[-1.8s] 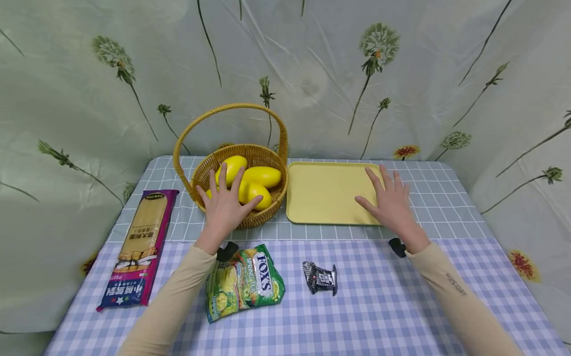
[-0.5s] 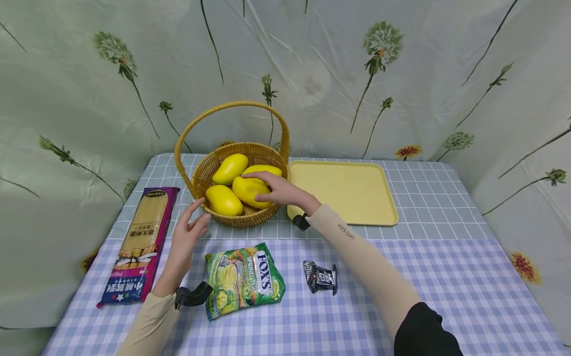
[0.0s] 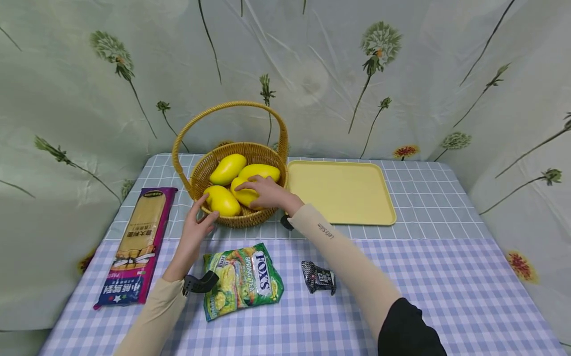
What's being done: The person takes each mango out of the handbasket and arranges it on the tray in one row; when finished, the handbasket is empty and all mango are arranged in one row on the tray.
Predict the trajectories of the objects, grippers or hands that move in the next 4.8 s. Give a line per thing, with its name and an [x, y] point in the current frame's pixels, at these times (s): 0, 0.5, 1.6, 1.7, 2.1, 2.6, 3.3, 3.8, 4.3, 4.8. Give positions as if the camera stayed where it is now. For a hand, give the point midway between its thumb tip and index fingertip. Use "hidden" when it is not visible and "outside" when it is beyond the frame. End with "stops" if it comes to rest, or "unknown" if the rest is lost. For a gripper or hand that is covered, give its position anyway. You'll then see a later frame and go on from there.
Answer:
yellow mango: [247, 192] [245, 190] [307, 171] [311, 172] [312, 181] [304, 188] stops
right hand: [238, 197] [236, 193] [305, 161] [310, 162] [313, 170] [302, 177] [304, 175] [281, 164] [226, 184] [212, 195]

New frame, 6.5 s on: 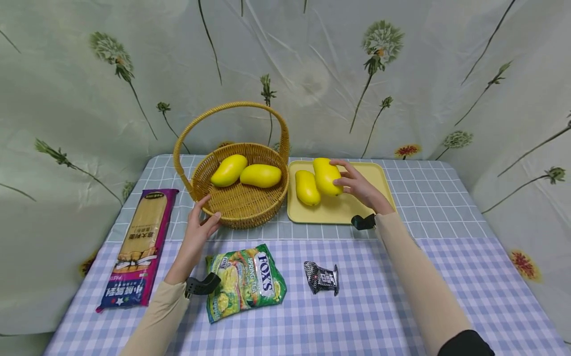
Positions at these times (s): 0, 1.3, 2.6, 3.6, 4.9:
yellow mango: [327, 177] [330, 190] stops
yellow mango: [260, 176] [260, 176] [260, 176] [257, 188] [320, 173]
right hand: [329, 172] [335, 177] [253, 163] [250, 184] [320, 166]

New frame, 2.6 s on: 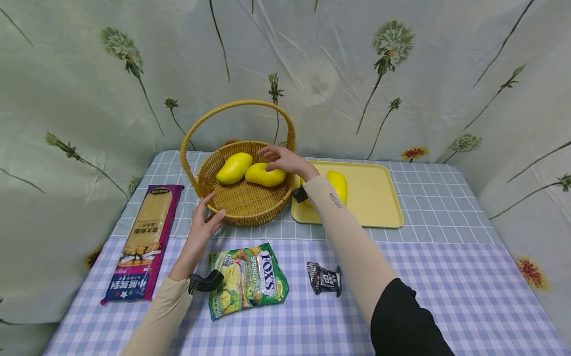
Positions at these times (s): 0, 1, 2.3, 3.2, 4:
yellow mango: [265, 174] [262, 186] [325, 173] [361, 192] [361, 192]
right hand: [259, 162] [255, 183] [326, 166] [363, 184] [368, 178]

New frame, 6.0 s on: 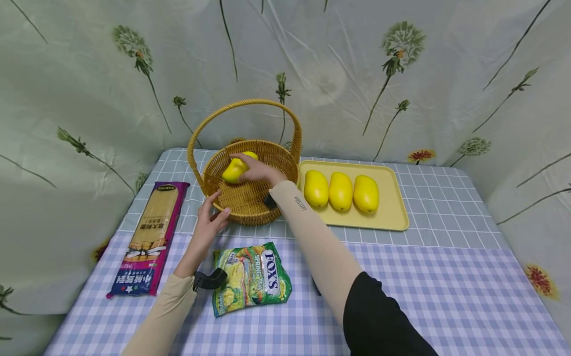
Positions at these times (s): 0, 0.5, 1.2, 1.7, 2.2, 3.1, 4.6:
yellow mango: [238, 168] [236, 171] [239, 185] [242, 188] [245, 191] [262, 173] [393, 187]
right hand: [231, 168] [235, 171] [237, 182] [240, 186] [239, 188] [255, 162] [396, 172]

